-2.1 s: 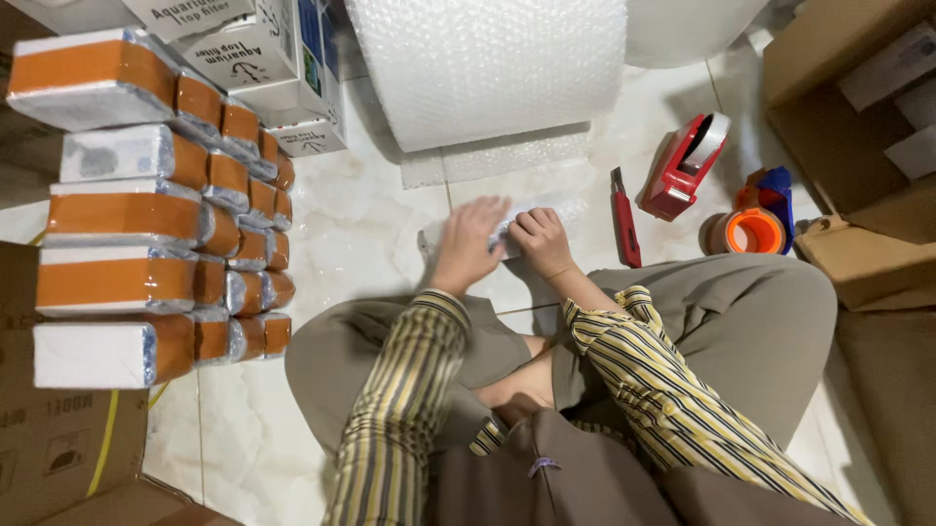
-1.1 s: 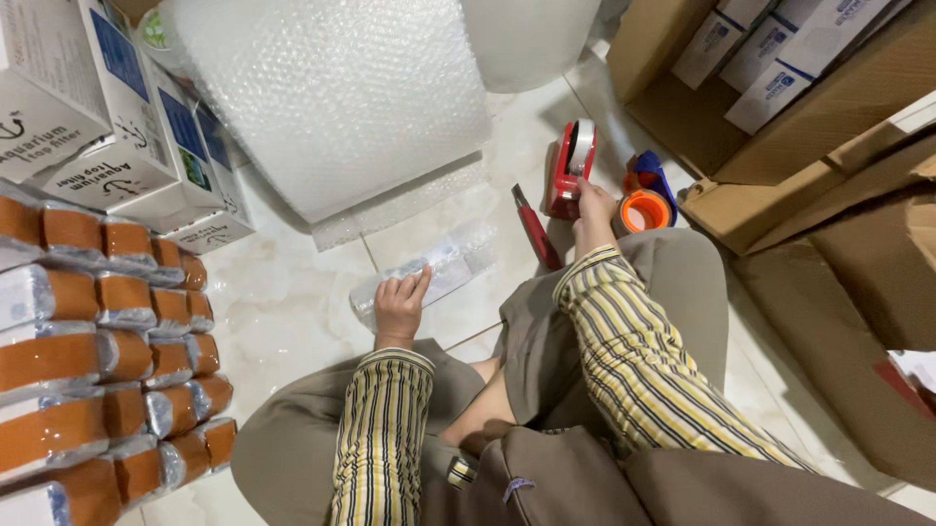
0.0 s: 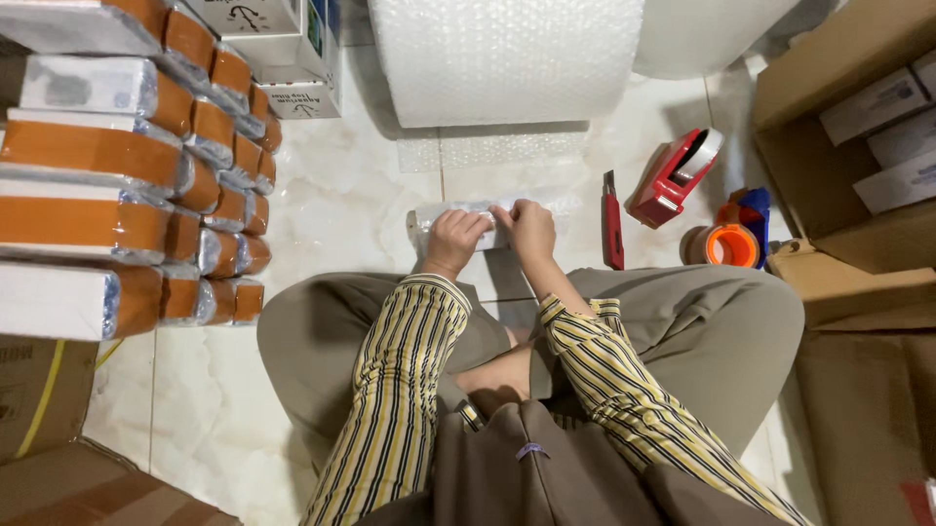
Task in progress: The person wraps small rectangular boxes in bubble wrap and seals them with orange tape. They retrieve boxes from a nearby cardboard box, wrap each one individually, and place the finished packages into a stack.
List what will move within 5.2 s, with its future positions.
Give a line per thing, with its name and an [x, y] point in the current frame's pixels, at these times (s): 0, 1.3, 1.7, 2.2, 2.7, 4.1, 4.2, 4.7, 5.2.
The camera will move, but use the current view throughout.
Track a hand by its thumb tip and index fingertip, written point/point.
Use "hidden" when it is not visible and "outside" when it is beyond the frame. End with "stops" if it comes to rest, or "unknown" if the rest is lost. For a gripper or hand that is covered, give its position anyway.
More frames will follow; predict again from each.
small bubble-wrapped box: [490, 226] [476, 193] [478, 197] [478, 208] [475, 206] [481, 212] [480, 216] [487, 216] [485, 224]
left hand: [499, 227]/[491, 228] [490, 225]/[460, 215] [481, 223]/[449, 214] [490, 227]/[476, 211] [474, 212]/[470, 214] [484, 212]/[480, 183] [483, 213]/[482, 188] [491, 234]/[488, 189] [488, 232]/[492, 221]
right hand: [490, 215]/[513, 231] [466, 236]/[499, 185] [492, 219]/[506, 185] [486, 225]/[491, 193] [485, 208]/[491, 209] [489, 209]/[478, 186] [491, 207]/[482, 191] [492, 217]/[492, 214] [671, 182]/[680, 172]

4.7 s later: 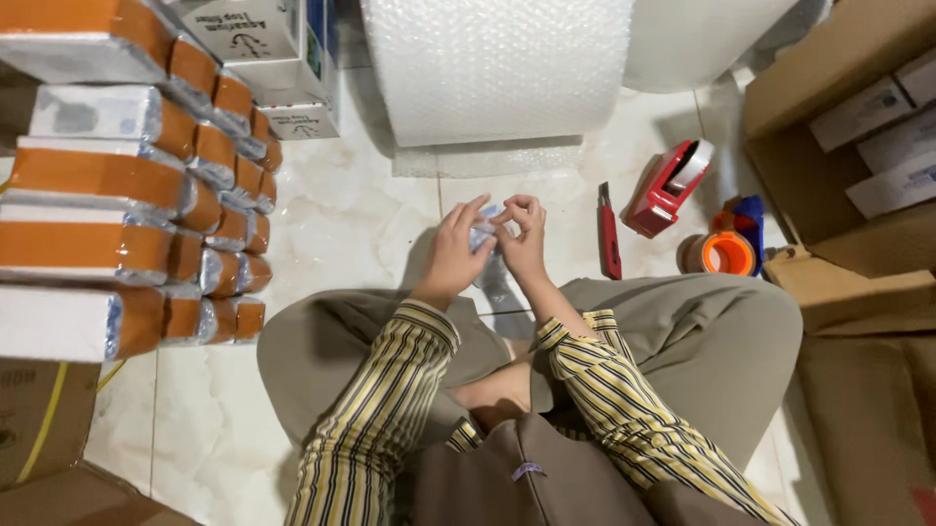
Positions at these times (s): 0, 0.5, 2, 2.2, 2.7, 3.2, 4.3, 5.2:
left hand: [493, 251]/[491, 208] [491, 249]/[495, 239] [493, 260]/[484, 253] [499, 262]/[482, 237] [500, 256]/[471, 225] [500, 286]/[465, 240] [497, 247]/[483, 231] [501, 250]/[469, 233]
right hand: [495, 235]/[494, 232] [670, 198]/[678, 188] [486, 236]/[502, 255] [486, 241]/[513, 254] [477, 275]/[464, 297] [478, 279]/[521, 228] [497, 242]/[496, 224] [570, 219]/[580, 197]

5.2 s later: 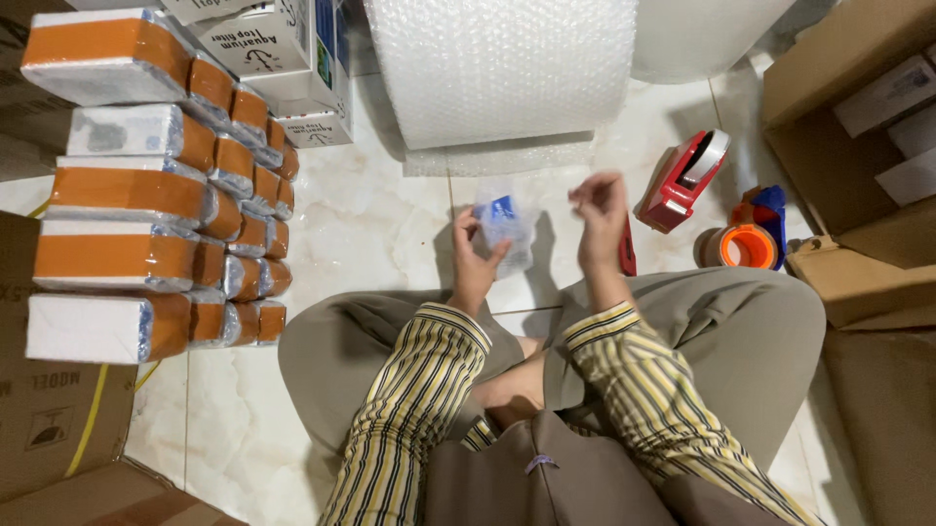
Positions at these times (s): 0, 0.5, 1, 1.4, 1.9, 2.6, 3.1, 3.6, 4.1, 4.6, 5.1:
small bubble-wrapped box: [502, 229] [499, 222] [505, 231] [509, 237] [513, 240] [518, 242] [526, 249] [522, 248] [523, 243] [517, 243] [523, 253]
left hand: [512, 247]/[481, 231] [506, 243]/[490, 242] [506, 233]/[486, 242] [514, 236]/[500, 242] [518, 238]/[517, 223] [516, 256]/[522, 226] [532, 268]/[535, 259] [527, 261]/[528, 258] [527, 264]/[532, 267] [523, 263]/[503, 243] [511, 236]/[524, 229]
right hand: [581, 214]/[590, 191] [512, 241]/[512, 213] [512, 231]/[520, 240] [516, 227]/[522, 221] [514, 235]/[510, 219] [524, 239]/[527, 234] [685, 177]/[690, 170] [673, 219]/[686, 227] [523, 246]/[524, 254] [526, 289]/[550, 269] [748, 263]/[796, 267]

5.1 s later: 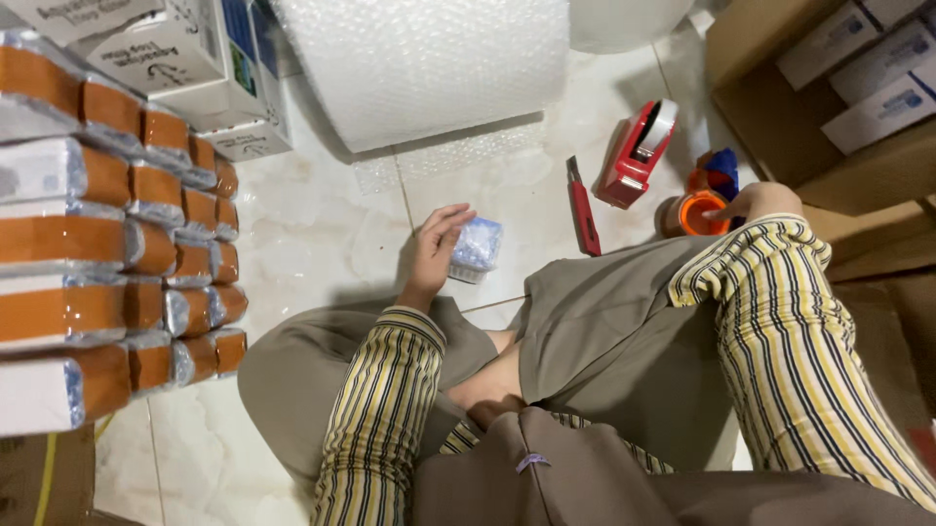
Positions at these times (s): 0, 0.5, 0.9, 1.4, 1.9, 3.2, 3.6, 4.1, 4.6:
small bubble-wrapped box: [475, 247] [471, 242] [462, 243] [416, 230] [406, 229] [384, 219] [441, 225] [422, 238] [401, 242]
orange and blue tape gun: [706, 199] [714, 132] [510, 258] [451, 245] [485, 259] [461, 240] [499, 244] [466, 253] [592, 184]
left hand: [460, 231]/[474, 221] [484, 280]/[477, 217] [478, 303]/[478, 223] [439, 271]/[437, 212] [455, 274]/[469, 236] [441, 282]/[446, 215] [452, 270]/[454, 219] [424, 265]/[443, 213] [414, 251]/[369, 204]
right hand: [703, 228]/[749, 226] [708, 161]/[756, 108] [526, 295]/[491, 249] [474, 288]/[445, 232] [498, 295]/[473, 250] [472, 275]/[445, 229] [507, 280]/[480, 228] [485, 289]/[454, 244] [607, 215]/[599, 156]

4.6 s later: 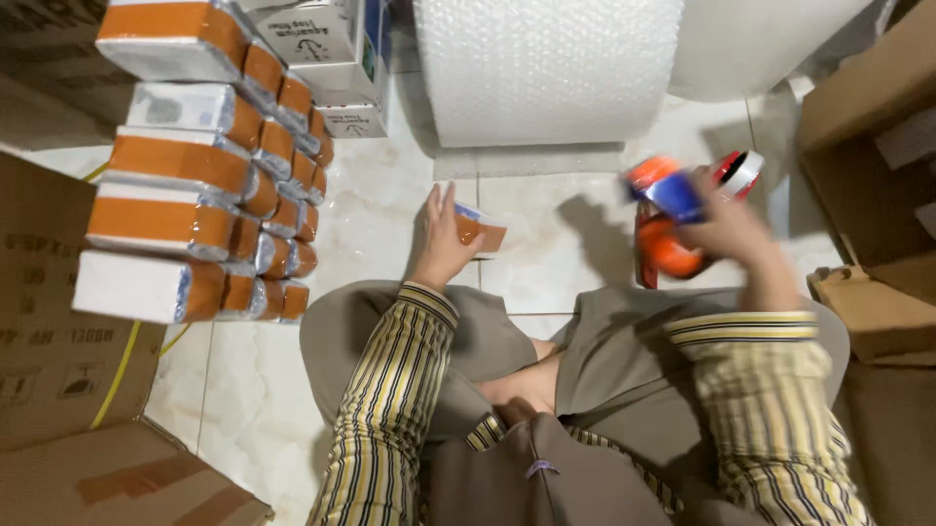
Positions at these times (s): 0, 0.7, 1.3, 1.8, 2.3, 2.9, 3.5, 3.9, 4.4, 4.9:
small bubble-wrapped box: [475, 232] [394, 181] [164, 96] [138, 86] [154, 98] stops
orange and blue tape gun: [668, 213] [763, 233] hidden hidden [762, 249] stops
large bubble wrap roll: [544, 69] [544, 69] [544, 69] [544, 69] [544, 69] [544, 69] [544, 69] outside outside [548, 32]
bubble wrap sheet: hidden hidden hidden hidden hidden [535, 177] [530, 192] [525, 210] [545, 223] [545, 227]
left hand: [485, 243]/[454, 193] [389, 218]/[400, 222] [197, 111]/[238, 151] [195, 54]/[216, 120] [529, 178]/[527, 139] [561, 228]/[551, 199] [553, 197]/[539, 185] [570, 261]/[554, 221] [559, 296]/[537, 257] unknown
right hand: [680, 244]/[681, 188] [814, 201]/[813, 199] unknown

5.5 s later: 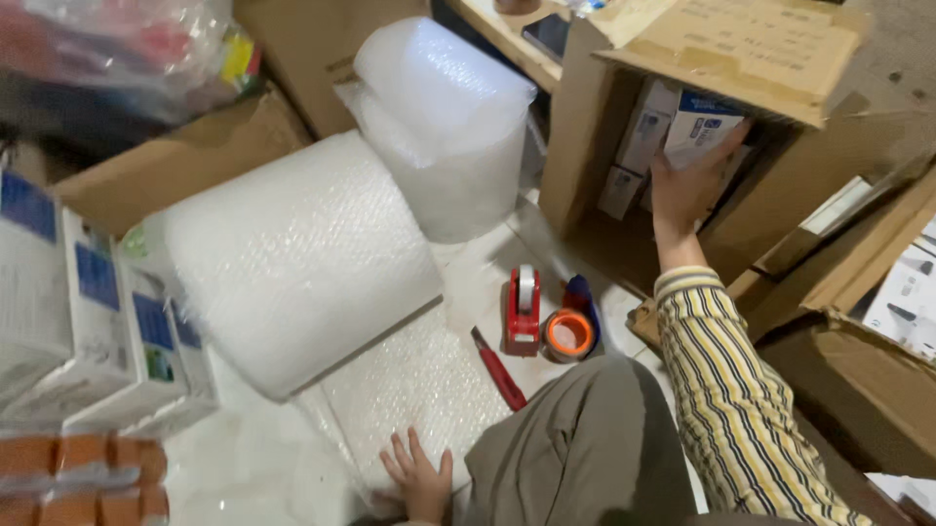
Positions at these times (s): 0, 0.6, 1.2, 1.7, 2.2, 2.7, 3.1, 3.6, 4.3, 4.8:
red utility knife: [499, 370] [499, 370] [499, 370] [499, 370] [482, 354] [414, 356] [297, 400] [459, 304] [497, 337] [482, 366]
small white and blue box: [702, 129] [379, 407] [382, 419] [384, 425] stops
bubble wrap sheet: [409, 402] [398, 426] [385, 428] [385, 428] [385, 428] [385, 428] [381, 423] [389, 429] [386, 435] [385, 444]
left hand: [447, 461]/[409, 435] [384, 461]/[355, 447] [383, 449]/[372, 427] [388, 454]/[376, 428] [358, 448]/[341, 432] [339, 439]/[310, 428] [341, 436]/[300, 423] [343, 439]/[301, 427] [317, 440]/[280, 457] [315, 443]/[321, 436]
right hand: [667, 149]/[754, 131] [380, 436]/[395, 369] [387, 441]/[412, 416] [390, 447]/[417, 425] [489, 381]/[504, 352] [436, 372]/[410, 360] [321, 389]/[299, 402] [471, 300]/[458, 306] [484, 387]/[490, 375] [463, 423]/[449, 370]

